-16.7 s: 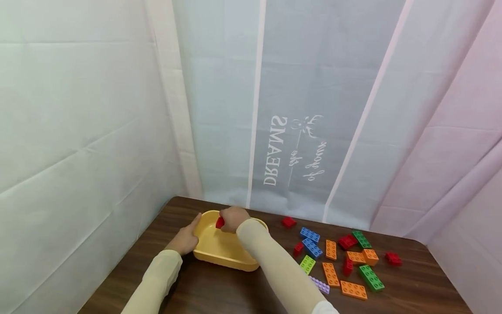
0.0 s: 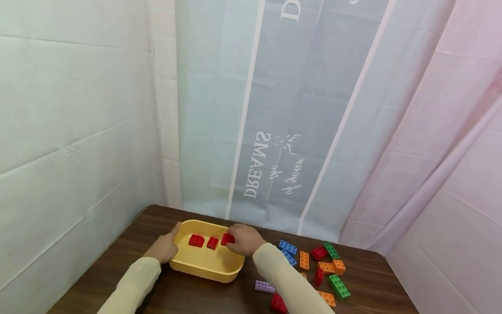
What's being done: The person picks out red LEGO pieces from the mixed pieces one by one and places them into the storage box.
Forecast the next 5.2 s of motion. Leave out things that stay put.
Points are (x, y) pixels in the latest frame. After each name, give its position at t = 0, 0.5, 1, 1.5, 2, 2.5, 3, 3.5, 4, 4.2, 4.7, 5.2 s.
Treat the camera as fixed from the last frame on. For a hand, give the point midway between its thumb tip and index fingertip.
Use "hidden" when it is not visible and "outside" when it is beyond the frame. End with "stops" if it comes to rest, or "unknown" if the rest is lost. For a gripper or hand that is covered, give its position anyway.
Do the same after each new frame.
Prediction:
red LEGO brick: (227, 239) (215, 241) (199, 245) (191, 252) (188, 256) stops
right hand: (230, 243) (216, 245) (201, 251) (194, 256) (191, 262) (190, 261) (191, 253) (195, 245) (202, 242) (207, 242) (225, 241) (241, 241)

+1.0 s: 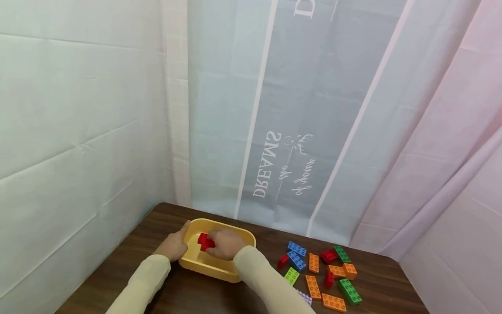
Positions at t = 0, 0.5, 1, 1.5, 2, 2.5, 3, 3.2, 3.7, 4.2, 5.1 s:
red LEGO brick: (208, 244) (199, 251) (197, 255) stops
right hand: (210, 250) (202, 255) (200, 261) (199, 260) (200, 252) (204, 244) (211, 242) (216, 242) (233, 241) (250, 242) (294, 250)

